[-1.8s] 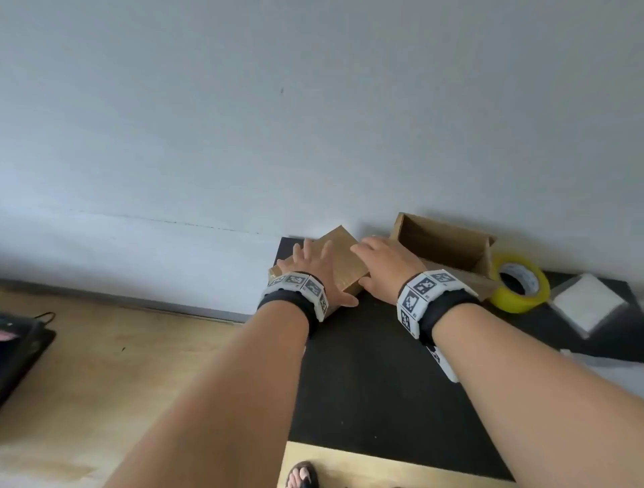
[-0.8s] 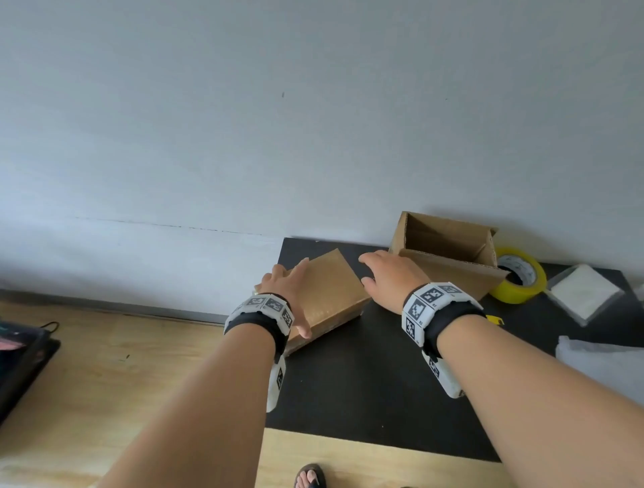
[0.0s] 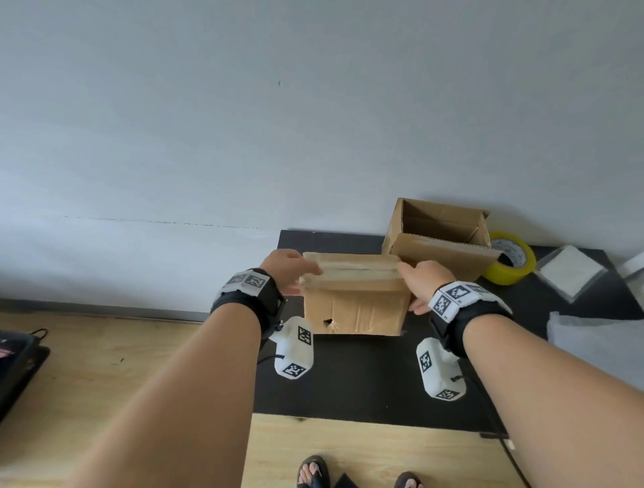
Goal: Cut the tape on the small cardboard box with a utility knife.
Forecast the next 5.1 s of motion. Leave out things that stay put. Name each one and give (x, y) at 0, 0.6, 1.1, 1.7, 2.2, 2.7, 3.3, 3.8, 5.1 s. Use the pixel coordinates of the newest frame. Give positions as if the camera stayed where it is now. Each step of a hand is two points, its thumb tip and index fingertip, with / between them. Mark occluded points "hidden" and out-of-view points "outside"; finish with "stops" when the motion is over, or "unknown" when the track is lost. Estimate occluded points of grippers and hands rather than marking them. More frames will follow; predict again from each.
small taped cardboard box: (355, 293) (391, 309) (406, 308) (404, 306) (405, 307) (400, 310) (397, 313) (399, 313) (394, 317)
yellow and black utility knife: (487, 299) (487, 299) (487, 299) (484, 310) (481, 319) (523, 314) (461, 293) (453, 284) (395, 290)
left hand: (318, 274)/(310, 272) (359, 291)/(330, 266) (408, 284)/(390, 278) (401, 282)/(388, 275) (402, 285)/(387, 277) (397, 292)/(368, 262) (373, 318)/(358, 271) (375, 322)/(359, 269) (372, 338)/(353, 275)
right hand: (400, 259)/(410, 279) (429, 287)/(455, 317) (491, 293)/(493, 298) (460, 300)/(468, 294) (473, 322)/(485, 305) (523, 325)/(508, 319) (458, 309)/(452, 305) (449, 292)/(436, 280) (396, 289)/(406, 294)

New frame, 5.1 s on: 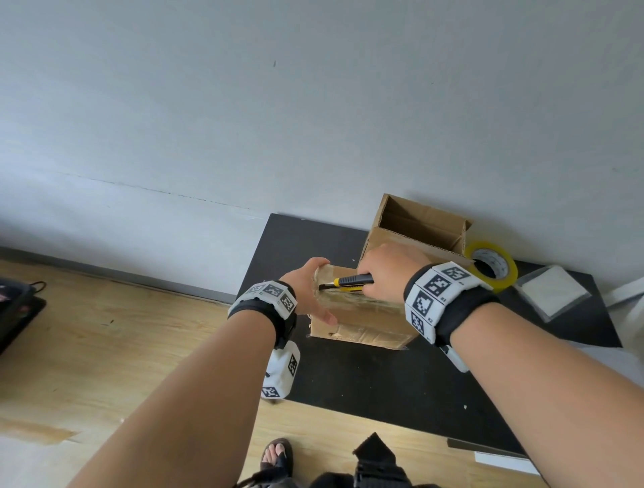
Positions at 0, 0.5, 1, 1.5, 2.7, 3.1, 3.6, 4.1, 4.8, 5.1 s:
small taped cardboard box: (360, 310) (362, 310) (367, 310) (355, 306) (333, 297) stops
yellow and black utility knife: (360, 282) (377, 287) (384, 289) (401, 290) (449, 282) (420, 295) (419, 301) (421, 306) (431, 317) (431, 312)
left hand: (335, 326)/(328, 264) (337, 326)/(328, 264) (348, 334)/(357, 265) (343, 331)/(356, 265) (360, 329)/(364, 266) (373, 325)/(366, 273) stops
right hand: (363, 281)/(371, 288) (376, 282)/(389, 282) (391, 286)/(395, 296) (414, 282)/(408, 294) (458, 284)/(454, 289) (419, 288)/(416, 294) (415, 288)/(411, 293) (425, 299)/(418, 307) (427, 311)/(419, 317) (433, 307)/(425, 314)

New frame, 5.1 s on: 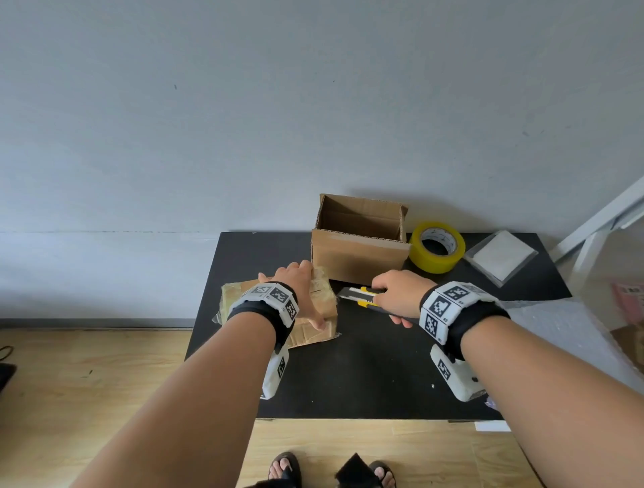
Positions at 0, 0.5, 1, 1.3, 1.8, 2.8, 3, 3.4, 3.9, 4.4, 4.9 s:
small taped cardboard box: (280, 310) (271, 325) (288, 306) (288, 304) (279, 299) (279, 301) (279, 303) (279, 305) (280, 305) (279, 303) (285, 304)
yellow and black utility knife: (378, 302) (379, 285) (369, 281) (371, 283) (359, 283) (375, 306) (380, 308) (407, 296) (400, 309) (384, 302) (373, 303)
left hand: (327, 328)/(312, 274) (292, 291)/(265, 255) (290, 282)/(262, 245) (311, 312)/(292, 269) (302, 331)/(306, 263) (302, 327)/(303, 265) (302, 331)/(304, 267) (303, 333)/(301, 268) (307, 335)/(301, 270) (305, 331)/(301, 267) (313, 323)/(301, 266)
right hand: (379, 297)/(373, 305) (382, 280)/(378, 288) (371, 276)/(369, 282) (373, 279)/(371, 284) (357, 275)/(356, 282) (362, 299)/(370, 310) (365, 300)/(377, 311) (406, 292)/(413, 303) (397, 304)/(403, 313) (393, 311)/(395, 303) (378, 311)/(383, 296)

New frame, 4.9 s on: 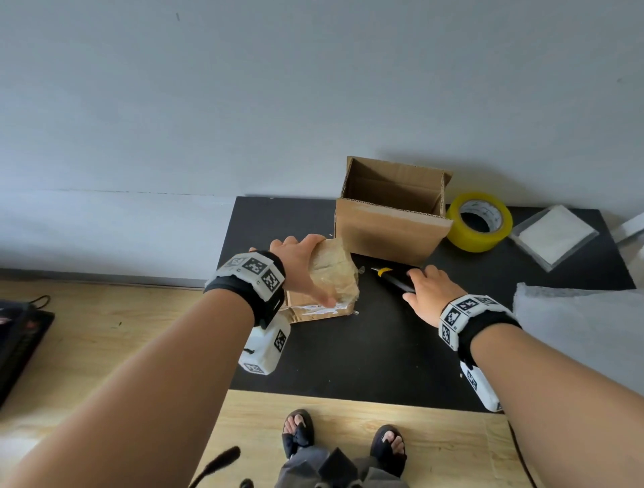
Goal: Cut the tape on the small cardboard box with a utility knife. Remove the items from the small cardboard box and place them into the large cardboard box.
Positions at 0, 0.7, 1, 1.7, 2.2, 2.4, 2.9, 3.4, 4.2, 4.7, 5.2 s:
small taped cardboard box: (304, 281) (301, 287) (300, 286) (297, 289) (297, 293) (296, 290) (296, 294) (288, 275) (289, 281) (288, 289) (285, 291)
yellow and black utility knife: (401, 282) hidden hidden hidden hidden hidden hidden hidden hidden hidden (410, 301)
left hand: (334, 304)/(323, 239) (308, 274)/(310, 238) (305, 259)/(297, 252) (287, 252)/(269, 245) (279, 277)/(271, 245) (279, 269)/(269, 237) (274, 289)/(278, 237) (243, 255)/(262, 221) (278, 303)/(286, 241) (273, 312)/(287, 240) (246, 270)/(281, 233)
right hand: (405, 291)/(411, 274) (330, 281)/(343, 276) (330, 280)/(347, 283) (332, 281)/(353, 280) (329, 271)/(342, 279) (334, 300)/(341, 291) (327, 313)/(345, 286) (322, 284)/(349, 241) (349, 251)/(361, 240) (297, 276)/(298, 271) (301, 311)/(305, 286)

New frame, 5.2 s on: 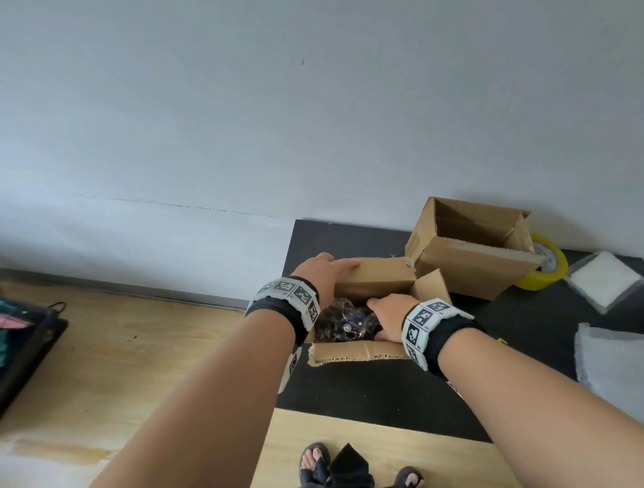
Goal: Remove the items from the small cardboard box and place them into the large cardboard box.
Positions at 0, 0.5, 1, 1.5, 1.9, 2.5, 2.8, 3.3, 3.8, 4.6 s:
small taped cardboard box: (362, 314) (367, 309) (379, 314) (352, 268) (365, 226) (357, 224) stops
large open cardboard box: (473, 248) (473, 248) (473, 248) (473, 248) (473, 248) (497, 234) (498, 240) (549, 244) (570, 307) (420, 351)
clear plastic bag of dark parts: (348, 321) (353, 302) (414, 222) (474, 219) (481, 208) (538, 168) (578, 182) (606, 158) (576, 201) (413, 302)
left hand: (323, 291)/(357, 258) (319, 271)/(355, 251) (351, 300)/(353, 246) (319, 246)/(321, 221) (345, 194)/(344, 183) (446, 192)/(437, 191) (440, 222)/(442, 211) (464, 214)/(487, 194) (467, 247)/(474, 244) (349, 318)/(351, 283)
right hand: (372, 335)/(371, 311) (377, 298)/(382, 294) (428, 233)/(425, 227) (478, 233)/(477, 240) (488, 224)/(483, 228) (535, 191)/(530, 197) (566, 210)/(570, 219) (583, 189)/(595, 196) (562, 220)/(552, 219) (428, 310)/(437, 307)

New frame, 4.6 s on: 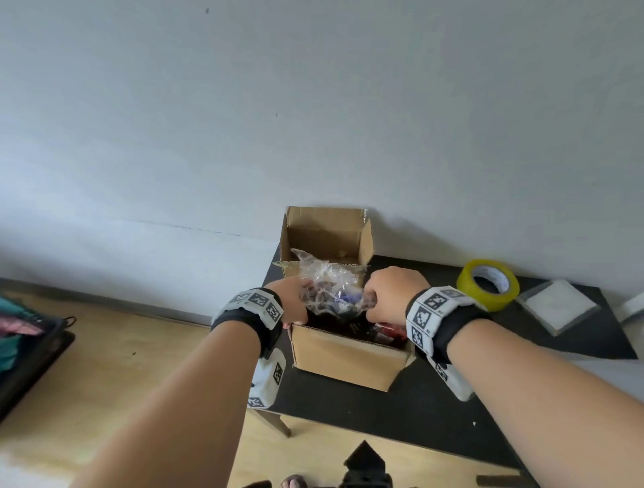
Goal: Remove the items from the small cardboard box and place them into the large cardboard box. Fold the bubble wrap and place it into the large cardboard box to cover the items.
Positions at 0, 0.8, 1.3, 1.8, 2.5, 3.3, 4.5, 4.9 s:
large open cardboard box: (349, 342) (338, 324) (336, 320) (337, 326) (364, 335) stops
clear plastic bag of dark parts: (344, 299) (326, 321) (323, 322) (325, 322) (369, 333) stops
bubble wrap sheet: (604, 372) (604, 372) (604, 372) (604, 372) (604, 372) (641, 409) (589, 269) (489, 204)
left hand: (299, 317)/(308, 290) (298, 324)/(314, 293) (301, 328)/(319, 286) (313, 313)/(313, 295) (399, 288)/(398, 294) (489, 329)/(491, 335) (540, 217)/(523, 224) (398, 148)/(399, 165)
right hand: (365, 311)/(374, 310) (348, 334)/(349, 324) (346, 327)/(326, 320) (350, 314)/(336, 317) (457, 304)/(448, 312) (520, 394)/(551, 378) (577, 216)/(560, 226) (522, 194)/(530, 198)

